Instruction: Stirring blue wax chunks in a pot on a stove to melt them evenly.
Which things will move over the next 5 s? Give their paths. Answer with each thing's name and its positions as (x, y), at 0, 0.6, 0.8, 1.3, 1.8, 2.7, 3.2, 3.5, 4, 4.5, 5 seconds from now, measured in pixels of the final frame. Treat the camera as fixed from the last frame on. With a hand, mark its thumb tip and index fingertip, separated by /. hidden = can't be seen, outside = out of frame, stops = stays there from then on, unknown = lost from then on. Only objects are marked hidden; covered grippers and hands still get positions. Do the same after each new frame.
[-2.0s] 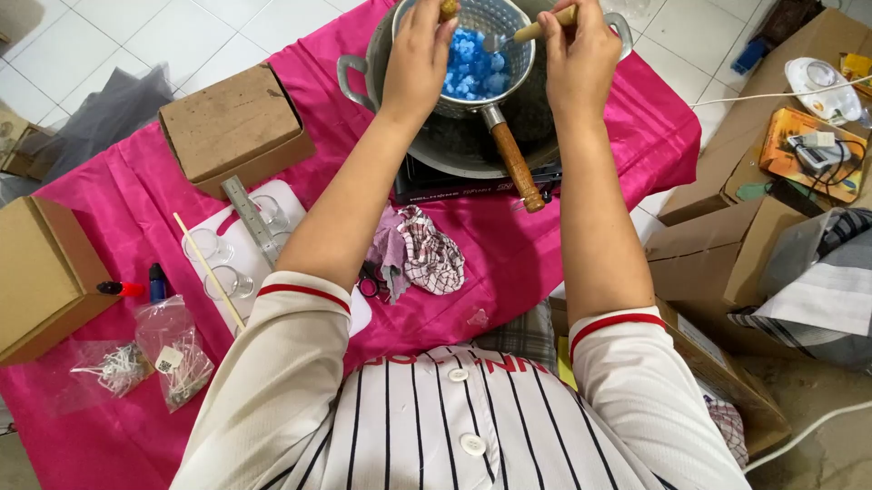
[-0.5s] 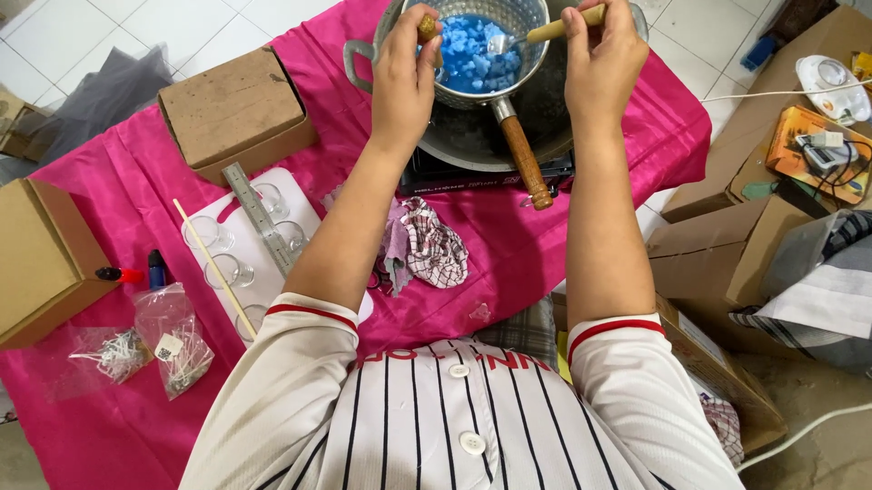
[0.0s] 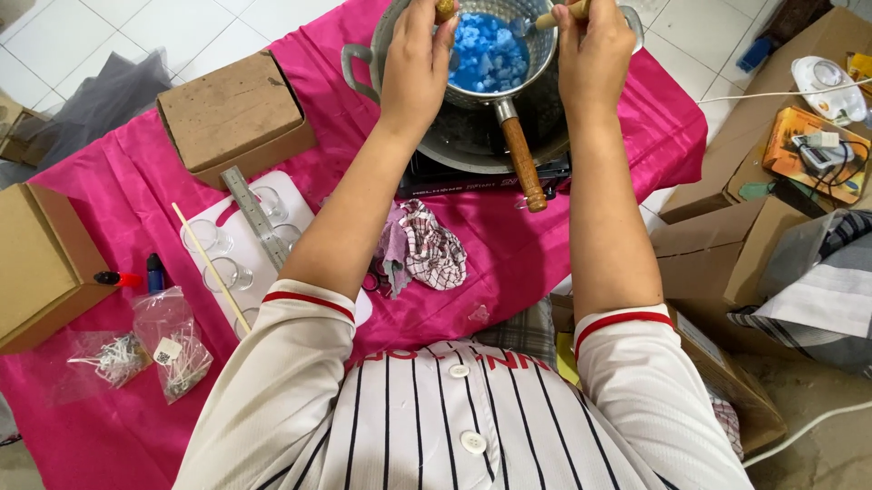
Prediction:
wooden-handled fork: (446, 16) (458, 26) (459, 21) (452, 18) (449, 14) (438, 9) (432, 7) (432, 30) (446, 55) (451, 50) (442, 33)
wooden-handled fork: (548, 19) (529, 42) (530, 47) (528, 31) (525, 35) (539, 27) (540, 50) (518, 56) (523, 67) (528, 69) (540, 41)
left hand: (450, 22)/outside (461, 22)/outside (462, 24)/outside (456, 23)/outside (455, 19)/outside (474, 1)/outside (434, 10)/outside (430, 21)/outside (440, 45)/(440, 25) (451, 55)/(452, 26) (413, 6)/outside
right hand: (559, 1)/(570, 15) (557, 23)/(564, 24) (558, 24)/(566, 28) (553, 3)/(559, 10) (556, 7)/(563, 14) (559, 4)/(569, 17) (549, 34)/(560, 42) (540, 43)/(547, 43) (544, 51)/(549, 53) (548, 45)/(559, 45) (548, 26)/(558, 32)

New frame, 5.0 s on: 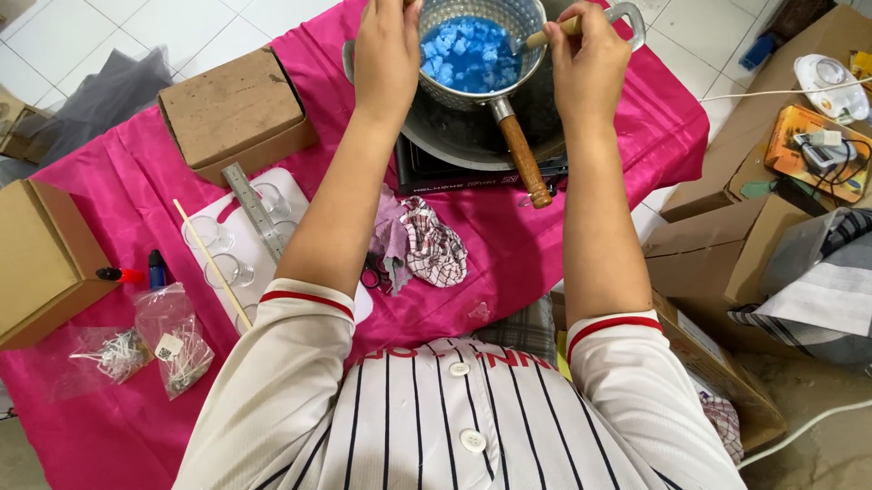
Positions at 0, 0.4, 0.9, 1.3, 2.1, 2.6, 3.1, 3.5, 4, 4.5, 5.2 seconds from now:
wooden-handled fork: (442, 29) (435, 15) (431, 17) (420, 41) (415, 25) (426, 40) (418, 22) outside (421, 25) (424, 45) (448, 10)
wooden-handled fork: (541, 37) (529, 23) (504, 35) (545, 20) (546, 31) (537, 57) (534, 35) (526, 35) (523, 43) (541, 58) (521, 46)
left hand: (413, 2)/outside outside outside outside outside (417, 1)/outside (403, 1)/outside outside (407, 4)/(405, 1) (409, 40)/(407, 12) (452, 14)/outside
right hand: (549, 22)/(558, 28) (553, 12)/(557, 12) (514, 21)/(524, 16) (559, 5)/(569, 11) (563, 7)/(573, 8) (558, 23)/(563, 28) (560, 21)/(565, 19) (538, 24)/(546, 25) (556, 23)/(564, 23) (577, 42)/(585, 43) (547, 22)/(552, 23)

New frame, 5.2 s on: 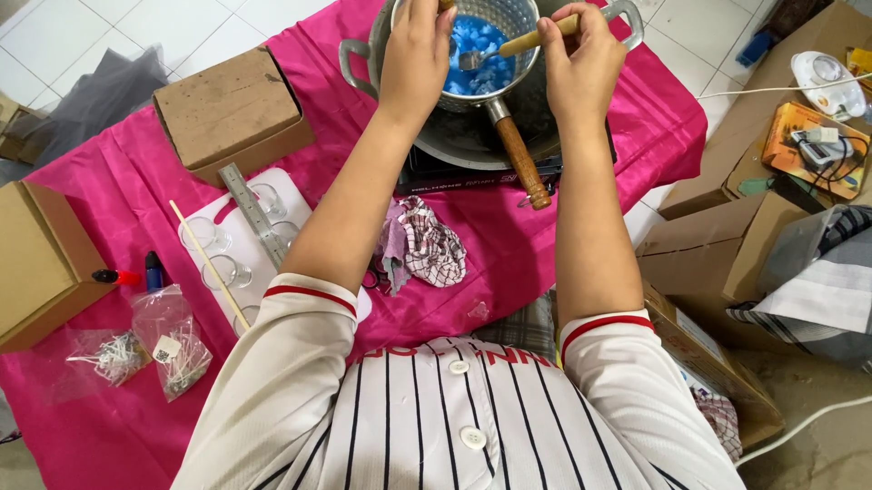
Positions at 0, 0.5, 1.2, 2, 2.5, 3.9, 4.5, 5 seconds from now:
wooden-handled fork: (446, 7) (449, 6) (443, 0) outside (436, 4) (432, 46) (423, 35) outside
wooden-handled fork: (519, 44) (517, 41) (514, 27) (535, 7) (528, 21) (521, 65) (517, 61) (538, 31)
left hand: (449, 11)/outside (452, 10)/outside (445, 6)/outside outside outside (425, 19)/outside (416, 17)/outside outside
right hand: (545, 18)/(550, 20) (536, 13)/(545, 18) outside/(543, 1) outside (551, 7)/(558, 6) (538, 38)/(547, 40) (533, 46)/(542, 48) (549, 20)/(558, 22)

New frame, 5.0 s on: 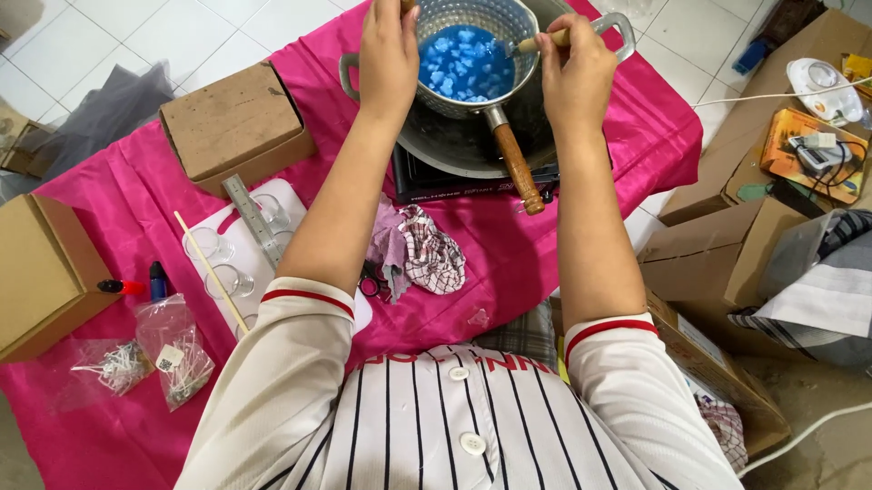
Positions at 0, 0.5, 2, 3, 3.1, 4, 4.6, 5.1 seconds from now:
wooden-handled fork: (407, 8) (426, 31) (419, 68) (456, 44) (462, 37) (434, 26) (423, 14) (418, 27)
wooden-handled fork: (531, 44) (511, 53) (526, 61) (524, 67) (523, 66) (498, 54) (547, 33) (519, 51)
left hand: (410, 11)/outside (414, 14)/outside (416, 64)/(414, 39) (454, 44)/(455, 11) (464, 37)/(466, 3) (437, 32)/(432, 0) (429, 21)/outside (418, 17)/outside
right hand: (542, 33)/(550, 34) (535, 40)/(539, 38) (545, 49)/(551, 50) (538, 47)/(547, 47) (537, 47)/(545, 48) (516, 32)/(526, 29) (560, 22)/(568, 20) (534, 36)/(542, 36)

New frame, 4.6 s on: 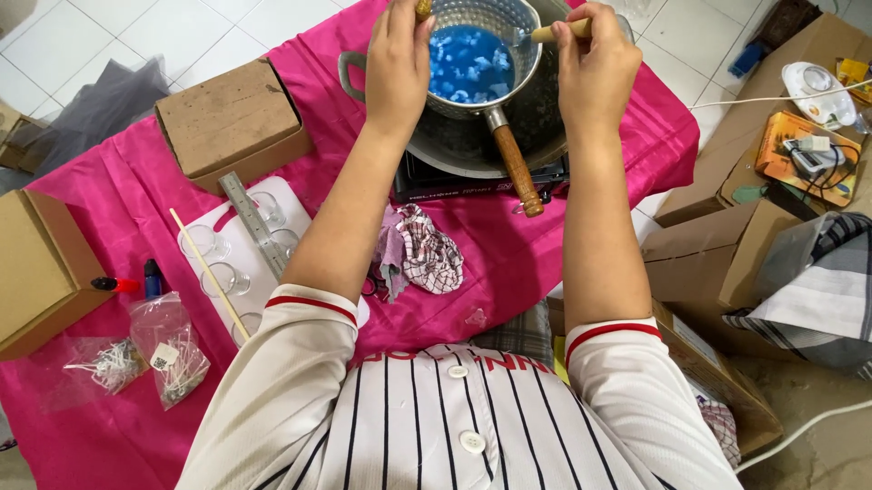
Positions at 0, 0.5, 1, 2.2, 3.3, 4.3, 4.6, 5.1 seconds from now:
wooden-handled fork: (424, 12) (419, 25) (442, 23) hidden (449, 2) (425, 47) (408, 35) (430, 56)
wooden-handled fork: (548, 33) (520, 51) (515, 57) (501, 33) (497, 38) (504, 69) (534, 57) (507, 72)
left hand: (429, 19)/outside (418, 15)/outside (445, 19)/outside (459, 1)/outside (453, 1)/(455, 0) (420, 34)/(417, 11) (411, 39)/(410, 15) (426, 45)/(424, 28)
right hand: (561, 22)/(569, 21) (535, 36)/(542, 36) (534, 38)/(542, 39) (513, 22)/(520, 21) (508, 27)/(516, 22) (515, 61)/(524, 59) (540, 59)/(551, 55) (520, 68)/(526, 63)

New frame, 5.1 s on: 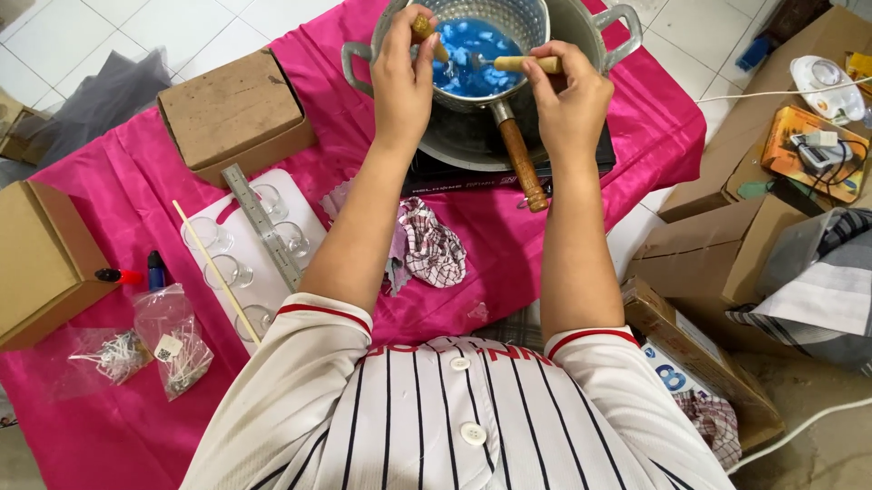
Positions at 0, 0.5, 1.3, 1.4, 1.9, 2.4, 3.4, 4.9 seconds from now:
wooden-handled fork: (436, 48) (413, 4) (402, 21) (403, 26) (418, 44) (426, 43) (402, 4) (422, 49)
wooden-handled fork: (514, 64) (525, 38) (532, 49) (526, 56) (538, 52) (525, 50) (530, 33) (513, 70)
left hand: (432, 36)/(430, 18) (417, 6)/outside (408, 30)/(401, 2) (409, 32)/(402, 7) (420, 38)/(413, 12) (415, 29)/(406, 4) (407, 11)/outside (413, 29)/(410, 8)
right hand: (526, 60)/(533, 55) (525, 34)/(538, 28) (534, 48)/(543, 40) (534, 52)/(543, 46) (547, 44)/(555, 43) (549, 31)/(556, 30) (535, 27)/(542, 27) (525, 60)/(532, 57)

